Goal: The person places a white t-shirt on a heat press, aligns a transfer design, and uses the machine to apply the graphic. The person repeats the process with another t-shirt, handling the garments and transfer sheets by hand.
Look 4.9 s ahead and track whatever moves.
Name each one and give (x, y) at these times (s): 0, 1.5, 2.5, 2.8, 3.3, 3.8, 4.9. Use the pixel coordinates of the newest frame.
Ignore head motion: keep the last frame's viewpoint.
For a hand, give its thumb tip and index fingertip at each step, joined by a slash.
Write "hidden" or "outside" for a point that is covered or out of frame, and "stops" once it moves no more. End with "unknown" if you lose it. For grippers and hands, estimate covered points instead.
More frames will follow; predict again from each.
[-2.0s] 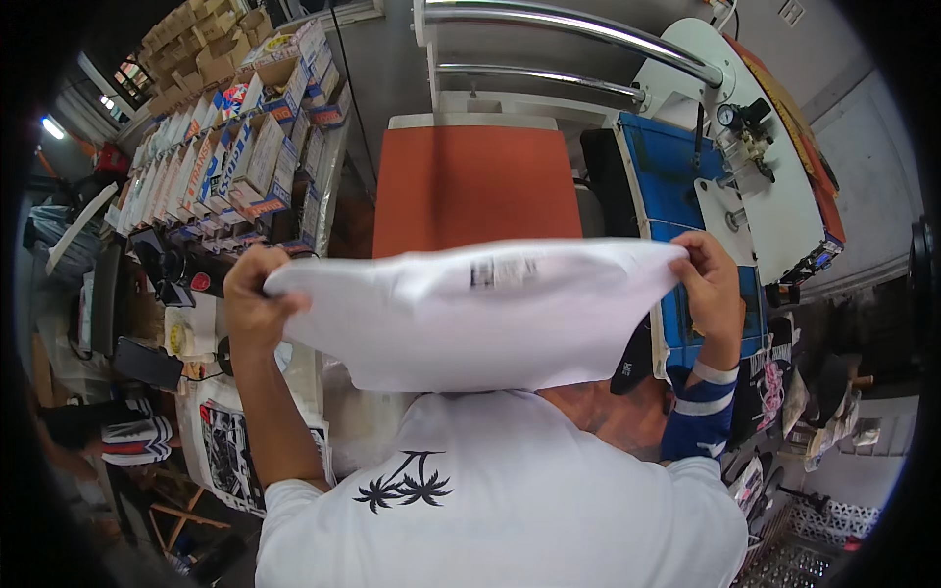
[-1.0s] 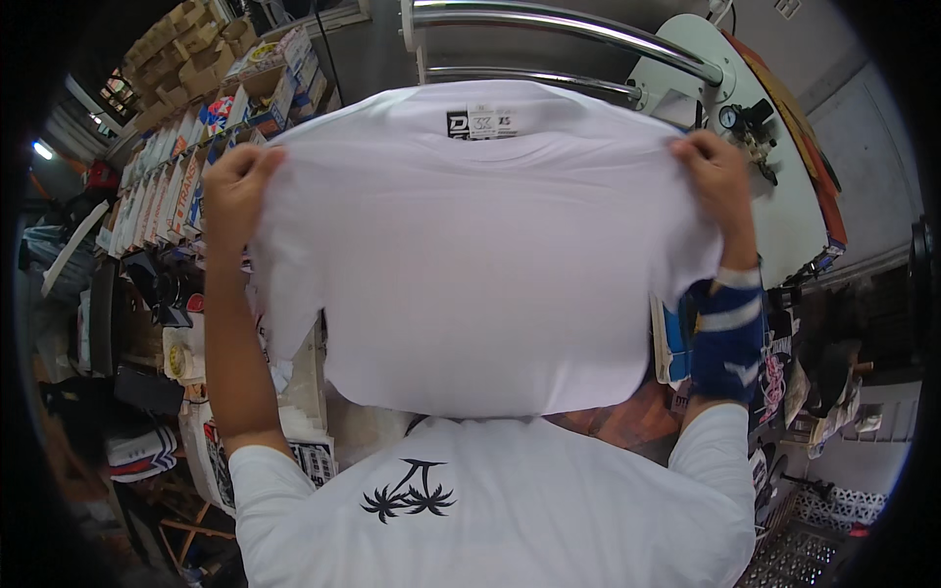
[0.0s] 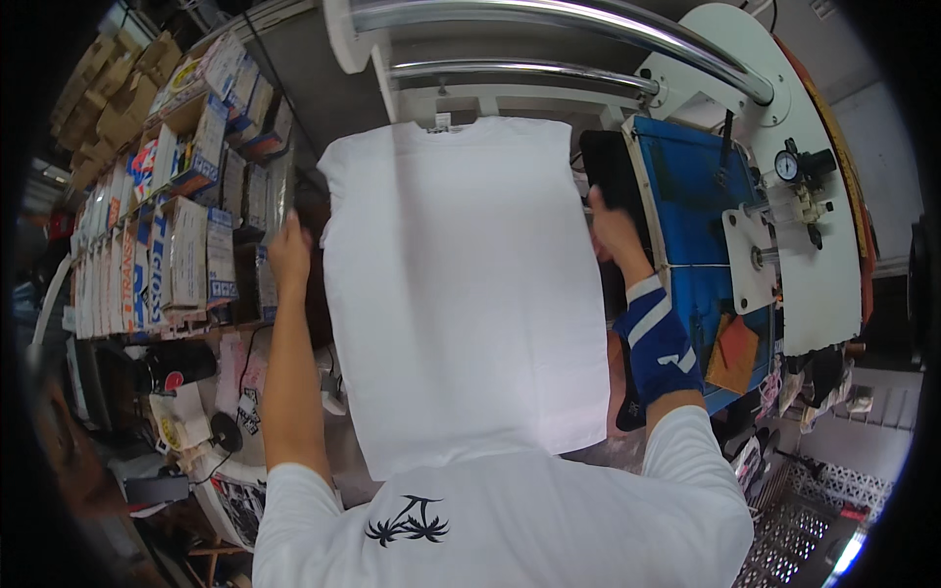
white t-shirt: (468, 287) (468, 292) (469, 290) (469, 291) (472, 305) (467, 284) (465, 275)
left hand: (306, 216)/(306, 228) (361, 413)/(345, 391) (359, 413)/(361, 407) (357, 403)/(363, 395) (344, 411)/(350, 405) (357, 419)/(363, 421) (315, 170)/(319, 184)
right hand: (585, 197)/(595, 218) (596, 377)/(610, 354) (606, 363)/(602, 366) (615, 364)/(604, 366) (609, 370)/(600, 371) (602, 372)/(593, 370) (592, 150)/(585, 161)

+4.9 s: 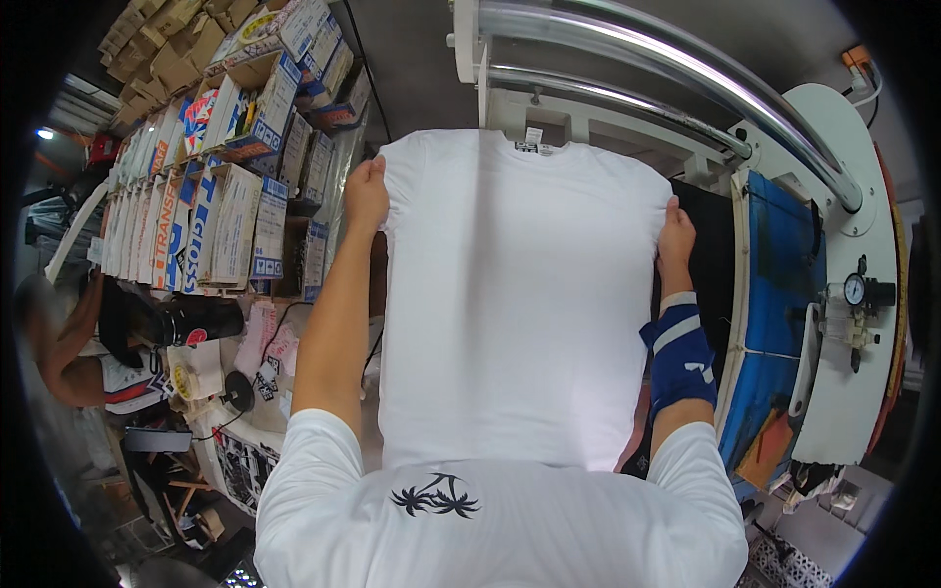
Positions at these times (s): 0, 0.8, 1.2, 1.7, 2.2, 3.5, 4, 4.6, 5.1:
white t-shirt: (515, 294) (516, 293) (519, 306) (517, 335) (513, 349) (441, 407) stops
left hand: (383, 158)/(384, 171) (466, 177)/(466, 154) (432, 390)/(430, 356) (434, 455)/(429, 425) (456, 488)/(478, 472) (178, 310)/(176, 300) (277, 349)/(276, 340) (305, 480)/(304, 477) (418, 499)/(415, 495)
right hand: (668, 199)/(658, 206) (568, 192)/(594, 164) (600, 391)/(623, 358) (573, 459)/(600, 431) (541, 494)/(535, 476) (525, 477)/(525, 469) (522, 480)/(522, 472) (456, 445)/(450, 440) (435, 483)/(428, 481)

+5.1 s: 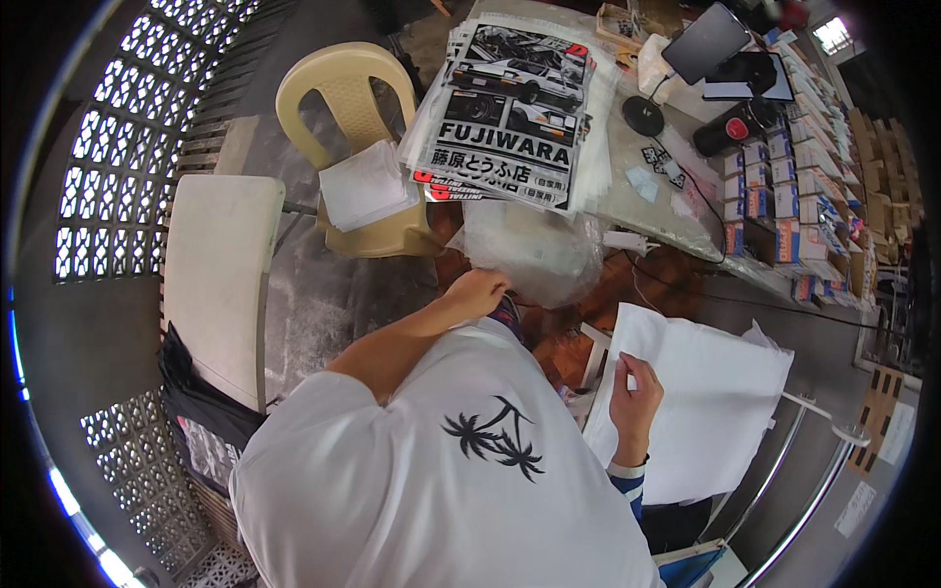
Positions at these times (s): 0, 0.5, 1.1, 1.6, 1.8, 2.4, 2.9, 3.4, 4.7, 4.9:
bunch of large Fujiwara car transfer sheets: (509, 115) (509, 115) (516, 113) (528, 97) (524, 96) (526, 99) (543, 103) (593, 100) (539, 84) (526, 86)
small Initial D logo transfer: hidden hidden hidden hidden hidden hidden (459, 79) (459, 79) (394, 74) (396, 60)
left hand: (503, 290)/(504, 286) (434, 151)/(425, 137) (428, 144)/(416, 133) (510, 116)/(504, 93) (495, 112)/(485, 96) (413, 139)/(406, 130) (479, 150)/(481, 140) (559, 162)/(552, 125) (392, 81)/(389, 79) (383, 78)/(382, 73)
right hand: (623, 363)/(624, 356) (568, 306)/(572, 299) (503, 212)/(507, 201) (507, 159)/(513, 166) (516, 153)/(518, 153) (529, 143)/(531, 144) (566, 138)/(573, 137) (634, 141)/(640, 143) (544, 153)/(553, 155) (485, 159)/(492, 158)

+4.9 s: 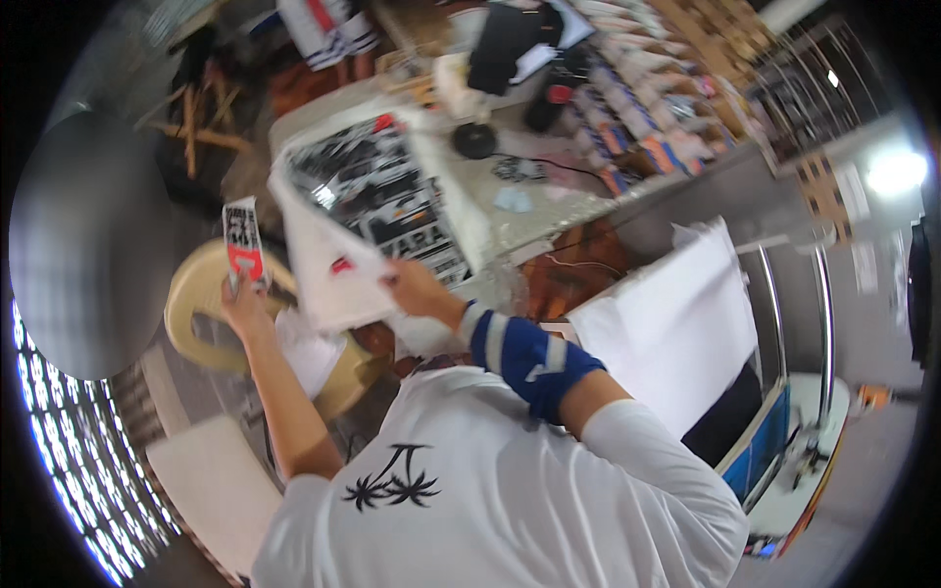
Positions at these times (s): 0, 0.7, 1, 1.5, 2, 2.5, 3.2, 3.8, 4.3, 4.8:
bunch of large Fujiwara car transfer sheets: (368, 198) (423, 135) stops
small Initial D logo transfer: (244, 243) (665, 323) (674, 299) (709, 178) (703, 94) (677, 94) (686, 81) (677, 87) stops
left hand: (246, 269)/(241, 263) (600, 322)/(606, 322) (629, 309)/(620, 278) (669, 209)/(661, 190) (675, 97)/(663, 78) (654, 80)/(643, 72) (657, 63)/(652, 61) (637, 56)/(636, 45) (648, 63)/(646, 45) (637, 52)/(635, 40)
right hand: (378, 282)/(382, 274) (642, 319)/(631, 296) (642, 291)/(648, 295) (684, 228)/(682, 222) (655, 329)/(658, 327) (654, 368)/(656, 366) (645, 374)/(648, 374) stops

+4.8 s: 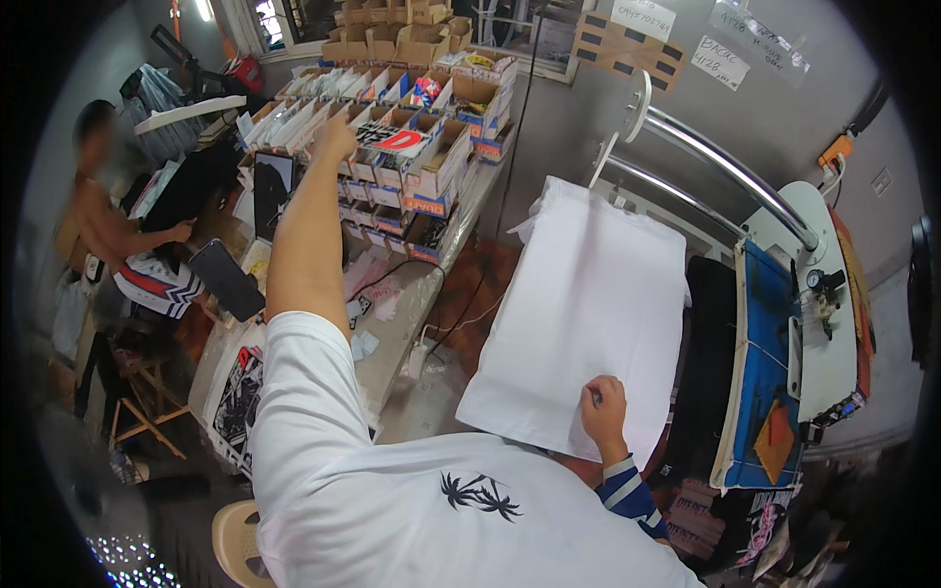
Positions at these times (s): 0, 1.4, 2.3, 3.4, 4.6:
small Initial D logo transfer: (388, 138) (418, 141) (419, 139) (425, 140) (552, 264)
left hand: (367, 129)/(360, 118) (416, 150)/(427, 130) (420, 126)/(414, 122) (417, 137)/(412, 137) (548, 292)/(546, 291)

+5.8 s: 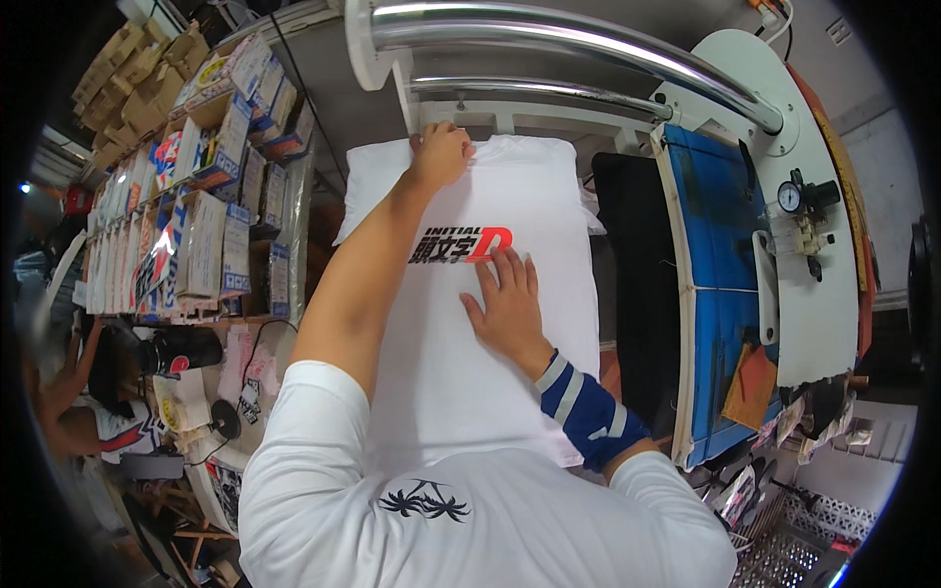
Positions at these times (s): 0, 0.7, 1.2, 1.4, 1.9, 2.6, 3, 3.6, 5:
small Initial D logo transfer: (460, 245) (462, 239) (466, 220) (469, 220) (470, 221) (469, 223) (467, 221) stops
left hand: (467, 154)/(464, 151) (397, 224)/(396, 214) (436, 272)/(429, 241) (436, 271)/(431, 240) (435, 272)/(427, 238) (436, 278)/(428, 242) (438, 275)/(429, 240) (435, 269)/(426, 236) (433, 262)/(425, 231)
right hand: (469, 295)/(484, 260) (470, 285)/(488, 248) (498, 256)/(512, 232) (501, 253)/(514, 229) (500, 259)/(512, 230) (470, 160)/(477, 155) (494, 223)/(502, 200) (492, 260)/(511, 229) (493, 252)/(509, 226)

